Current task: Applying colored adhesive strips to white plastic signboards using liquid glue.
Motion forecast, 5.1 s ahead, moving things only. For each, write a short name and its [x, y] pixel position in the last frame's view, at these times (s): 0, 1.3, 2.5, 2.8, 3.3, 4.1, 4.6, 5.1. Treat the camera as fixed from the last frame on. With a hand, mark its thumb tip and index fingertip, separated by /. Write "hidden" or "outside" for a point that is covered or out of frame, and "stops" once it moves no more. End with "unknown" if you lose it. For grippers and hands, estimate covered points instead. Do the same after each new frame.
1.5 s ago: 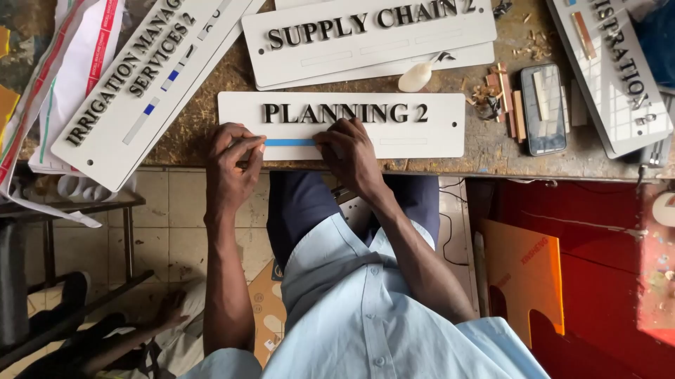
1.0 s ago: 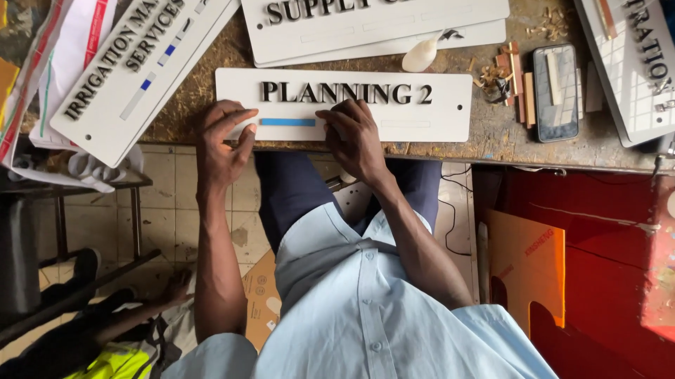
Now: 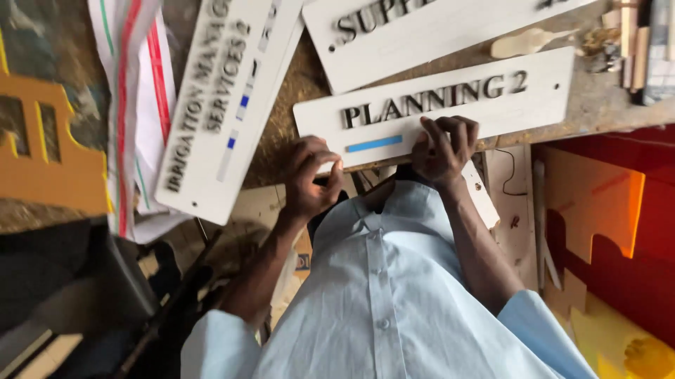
left hand: [343, 162]/[341, 159] [340, 171]/[343, 155] [349, 149]/[344, 146] [351, 150]/[349, 145] [349, 147]/[351, 144] [349, 146]/[345, 153] stops
right hand: [421, 134]/[420, 120] [418, 132]/[420, 132] [415, 140]/[412, 140] [409, 137]/[408, 135] [406, 135]/[403, 133] [405, 135]/[403, 135] [404, 135]/[403, 134] [410, 135]/[405, 134]

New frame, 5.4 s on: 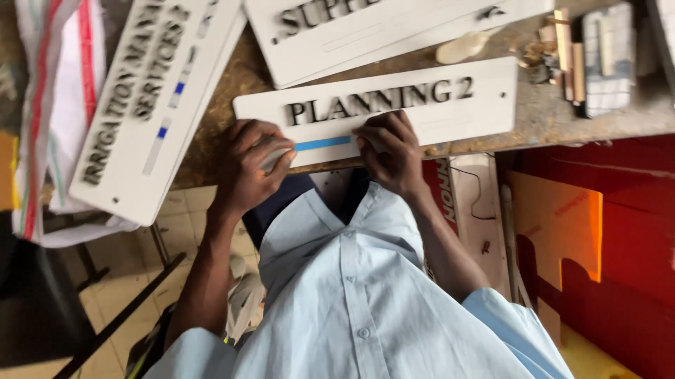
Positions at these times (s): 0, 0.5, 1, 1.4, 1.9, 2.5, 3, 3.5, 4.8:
orange-brown adhesive strip: [563, 44] [563, 44] [563, 44] [563, 44] [580, 29] [434, 135] [328, 150] [253, 121] [309, 134]
left hand: [292, 151]/[293, 147] [285, 146]/[285, 133] [429, 136]/[445, 132] [503, 135]/[507, 131] [453, 143]/[460, 135] [459, 147]/[451, 126] [318, 156]/[312, 133] [236, 132]/[241, 120] [290, 140]/[294, 130]
right hand: [360, 139]/[354, 134] [378, 143]/[371, 139] [443, 138]/[436, 133] [560, 55]/[566, 50] [580, 52]/[575, 52] [455, 143]/[447, 136] [360, 152]/[351, 142] [281, 110]/[280, 101] [394, 100]/[387, 98]

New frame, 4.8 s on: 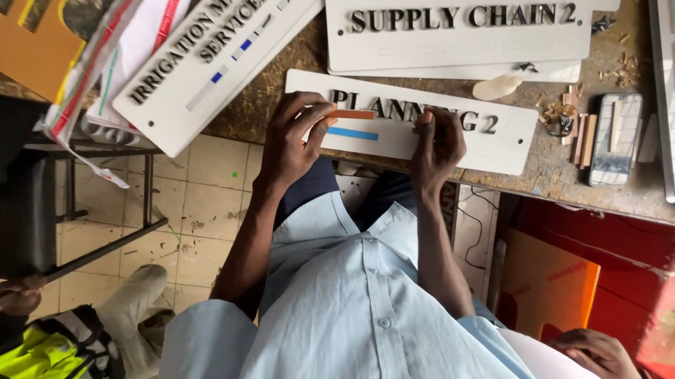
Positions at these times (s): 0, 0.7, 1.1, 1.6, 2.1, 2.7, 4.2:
orange-brown adhesive strip: [351, 114] [361, 102] [378, 117] [385, 124] [373, 113] [379, 115] [382, 117]
small translucent glue bottle: [496, 87] [496, 87] [512, 95] [468, 105] [446, 134] [433, 140] [425, 144]
left hand: [331, 116]/[338, 108] [339, 111]/[345, 101] [349, 125]/[356, 111] [359, 128]/[364, 118] [354, 122]/[356, 110] [355, 124]/[359, 114] [357, 125]/[361, 114]
right hand: [429, 112]/[423, 110] [487, 85]/[541, 78] [501, 92]/[524, 73] [460, 108]/[475, 90] [446, 136]/[442, 125] [428, 141]/[428, 131] [418, 144]/[423, 132]

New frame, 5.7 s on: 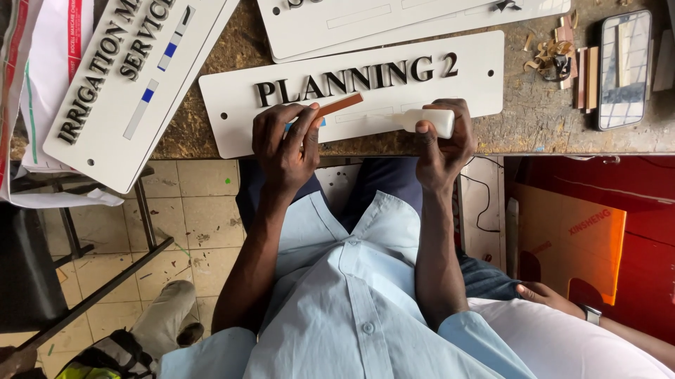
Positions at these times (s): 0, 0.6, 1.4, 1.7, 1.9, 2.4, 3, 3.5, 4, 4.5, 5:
orange-brown adhesive strip: [339, 105] [339, 105] [339, 104] [339, 104] [339, 104] [341, 104] [348, 111] [365, 118] [371, 120] [364, 112] [369, 111]
small translucent glue bottle: [428, 122] [444, 122] [444, 124] [446, 123] [439, 124] [443, 121] [536, 88] [543, 65] stops
left hand: [320, 116]/[320, 105] [320, 116]/[321, 104] [321, 116]/[320, 105] [319, 115]/[319, 104] [320, 115]/[320, 104] [322, 116]/[322, 105] [324, 123]/[327, 111] [342, 126]/[344, 116] [350, 122]/[356, 117] [340, 119]/[341, 113] [341, 118]/[342, 114]
right hand: [422, 123]/[426, 110] [438, 123]/[441, 111] [438, 126]/[440, 114] [442, 123]/[442, 112] [434, 127]/[436, 114] [445, 127]/[441, 106] [520, 90]/[554, 82] [530, 109]/[527, 112] [398, 120]/[390, 112] [396, 109]/[389, 104] [403, 107]/[393, 101]

